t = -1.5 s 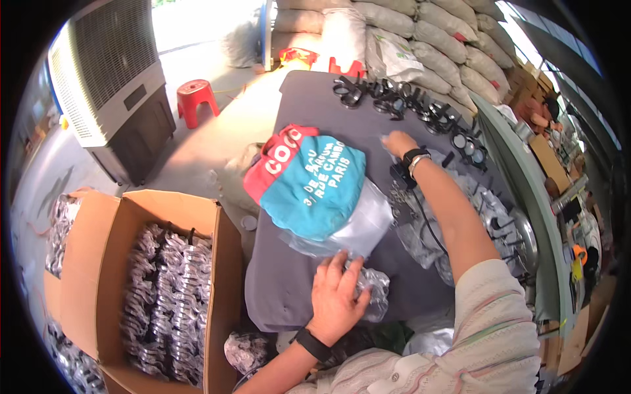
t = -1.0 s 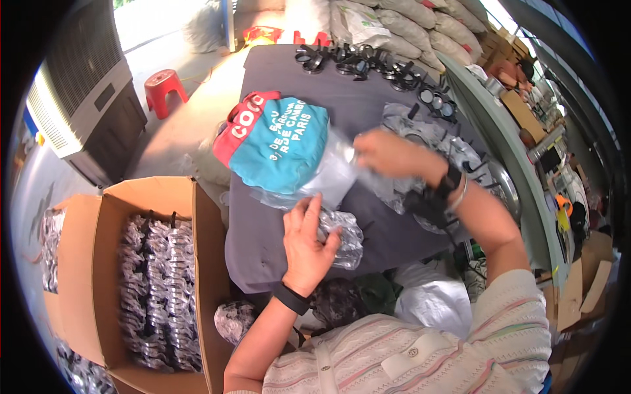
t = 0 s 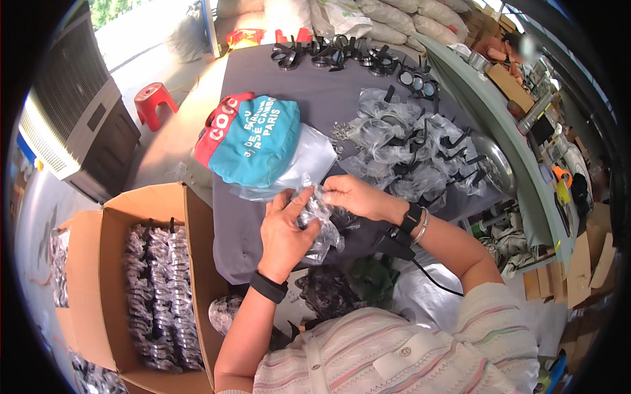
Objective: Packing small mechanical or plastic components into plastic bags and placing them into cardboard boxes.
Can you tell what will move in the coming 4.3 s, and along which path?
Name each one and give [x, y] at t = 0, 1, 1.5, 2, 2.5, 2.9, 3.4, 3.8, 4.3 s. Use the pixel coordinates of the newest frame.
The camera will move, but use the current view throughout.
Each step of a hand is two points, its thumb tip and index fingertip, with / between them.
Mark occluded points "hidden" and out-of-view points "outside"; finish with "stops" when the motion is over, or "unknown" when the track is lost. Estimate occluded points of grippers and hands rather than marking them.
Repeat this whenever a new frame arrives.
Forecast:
bundle of plastic-bagged metal parts: [317, 219] [321, 204] [285, 216] [144, 309] [163, 325] [164, 330] hidden hidden hidden
left hand: [315, 222]/[310, 190] [314, 218]/[305, 181] [283, 234]/[266, 201] [153, 320]/[134, 310] [170, 331]/[151, 324] [174, 338]/[150, 328] [140, 305]/[124, 297] [209, 253]/[208, 239] [303, 232]/[295, 209]
right hand: [323, 201]/[326, 203] [335, 205]/[318, 190] [298, 216]/[285, 206] [155, 308]/[150, 307] [168, 325]/[164, 319] [170, 326]/[164, 321] [143, 299]/[141, 294] [335, 140]/[342, 134] [383, 159]/[384, 153]

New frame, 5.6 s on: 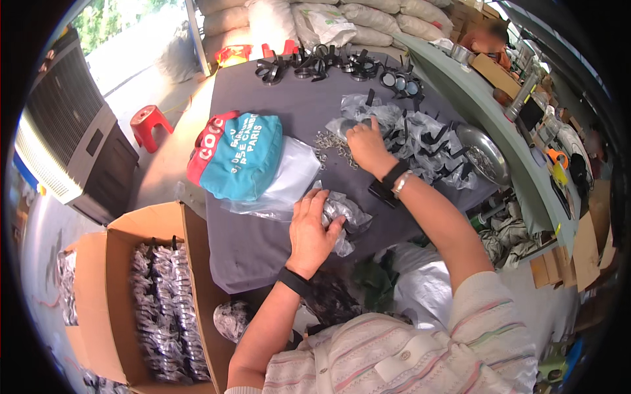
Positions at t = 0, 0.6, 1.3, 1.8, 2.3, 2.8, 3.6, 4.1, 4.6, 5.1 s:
bundle of plastic-bagged metal parts: [341, 216] [343, 211] [345, 208] [347, 204] [331, 204] [250, 225] [159, 306] [158, 306] hidden hidden
left hand: [339, 220]/[326, 191] [343, 215]/[331, 188] [342, 213]/[331, 187] [341, 215]/[329, 188] [329, 218]/[318, 186] [248, 243]/[219, 212] [166, 313]/[148, 308] [172, 314]/[149, 307] [160, 268]/[144, 253] [283, 233]/[276, 217]
right hand: [355, 143]/[355, 138] [367, 153]/[369, 151] [353, 171]/[358, 174] [362, 181]/[365, 177] [344, 205]/[331, 193] [262, 221]/[242, 205] [164, 307]/[163, 302] [164, 307]/[159, 305] [206, 196]/[199, 188] [379, 129]/[378, 123]

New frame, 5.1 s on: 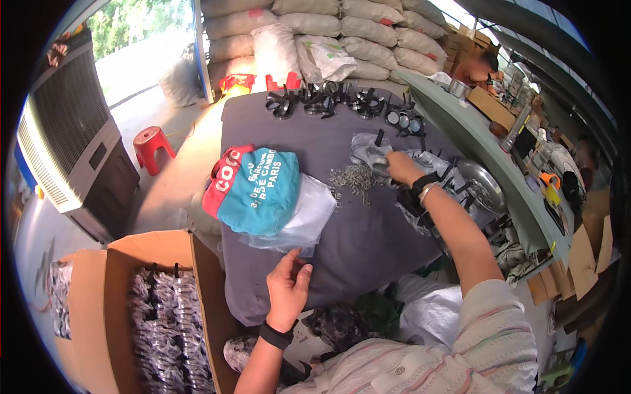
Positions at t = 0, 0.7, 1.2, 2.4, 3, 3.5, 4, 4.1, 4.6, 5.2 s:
bundle of plastic-bagged metal parts: [380, 158] [357, 253] [365, 258] [358, 251] [364, 242] [364, 243] [365, 240] [366, 240] [365, 246] [370, 245]
left hand: [307, 267]/[300, 251] [355, 257]/[346, 227] [363, 254]/[349, 239] [356, 250]/[344, 226] [365, 245]/[352, 221] [366, 246]/[353, 224] [364, 245]/[352, 220] [366, 246]/[355, 219] [364, 251]/[363, 220] [366, 251]/[364, 221]
right hand: [390, 167]/[389, 162] [348, 245]/[350, 239] [377, 161]/[377, 160] [363, 147]/[363, 145] [376, 177]/[377, 176] [382, 181]/[384, 177] [374, 233]/[377, 228] [372, 234]/[374, 229] [366, 232]/[365, 229] [410, 175]/[411, 174]

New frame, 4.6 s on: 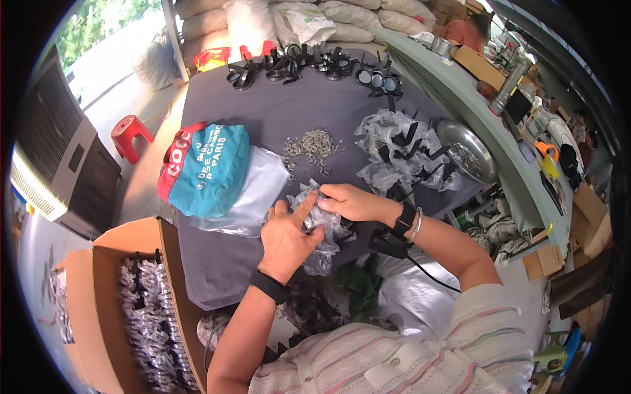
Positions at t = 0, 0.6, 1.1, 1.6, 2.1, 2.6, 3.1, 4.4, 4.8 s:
bundle of plastic-bagged metal parts: [320, 223] [324, 222] [324, 217] [320, 219] [312, 221] [318, 218] [317, 212] [130, 282] [148, 285]
left hand: [319, 229]/[314, 193] [321, 229]/[316, 195] [321, 228]/[315, 193] [318, 226]/[305, 196] [317, 227]/[295, 192] [316, 230]/[302, 198] [311, 227]/[298, 196] [140, 287]/[120, 282] [156, 292]/[140, 287]
right hand: [320, 207]/[322, 203] [378, 139]/[380, 138] [334, 202]/[339, 197] [332, 196]/[333, 192] [328, 219]/[320, 212] [335, 183]/[336, 176] [331, 207]/[319, 198] [136, 278]/[129, 275] [152, 284]/[146, 279]

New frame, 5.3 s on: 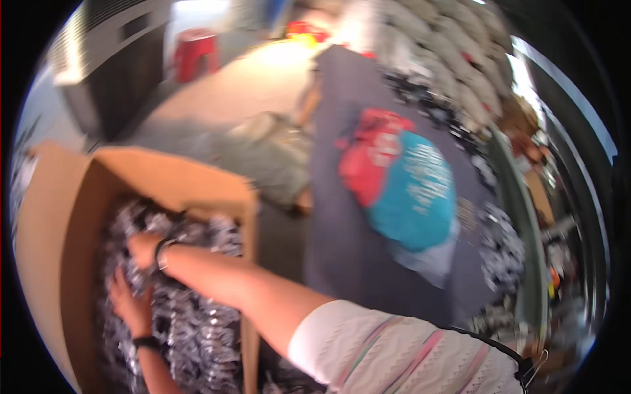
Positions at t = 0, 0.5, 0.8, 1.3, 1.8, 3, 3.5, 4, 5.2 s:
bundle of plastic-bagged metal parts: hidden hidden hidden [500, 195] [464, 303] [469, 296] [470, 288] [468, 283] [472, 282]
left hand: [145, 292]/[116, 267] [261, 314]/[246, 282] [431, 307]/[432, 287] [432, 300]/[436, 284] [463, 293]/[472, 276] [468, 292]/[478, 271] [468, 289]/[477, 266] [471, 289]/[477, 263] [468, 285]/[478, 260]
right hand: [142, 260]/[139, 253] [438, 166]/[433, 160] [476, 203]/[473, 199] [501, 206]/[500, 204] [486, 229]/[487, 226] [478, 265]/[478, 263] [477, 230]/[478, 228] [472, 275]/[473, 275] [480, 254]/[476, 250]

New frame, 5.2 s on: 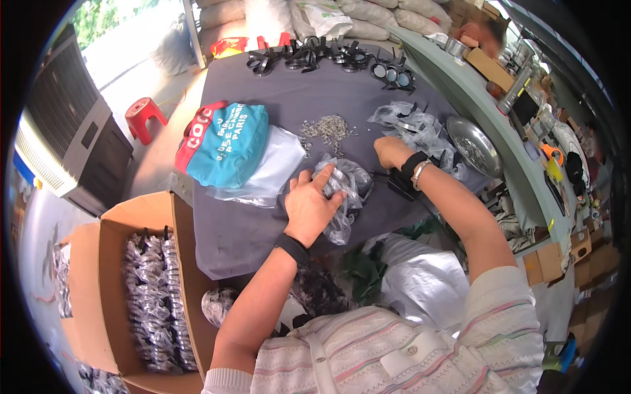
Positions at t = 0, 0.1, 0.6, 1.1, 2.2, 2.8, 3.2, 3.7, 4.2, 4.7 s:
bundle of plastic-bagged metal parts: [342, 191] [343, 190] [343, 191] [343, 191] [319, 189] [115, 225] [141, 234] [154, 236] [154, 239] hidden
left hand: [339, 196]/[331, 167] [340, 195]/[331, 166] [342, 197]/[332, 167] [340, 196]/[332, 167] [319, 209]/[306, 174] [124, 235]/[103, 225] [147, 240]/[134, 233] [158, 244]/[147, 238] [158, 245]/[146, 240] [130, 256]/[118, 250]
right hand: [390, 159]/[387, 157] [390, 160]/[385, 156] [390, 163]/[390, 160] [373, 159]/[372, 154] [335, 197]/[321, 185] [124, 223]/[112, 219] [144, 233]/[142, 230] [155, 235]/[155, 234] [157, 238]/[155, 235] [117, 249]/[116, 243]

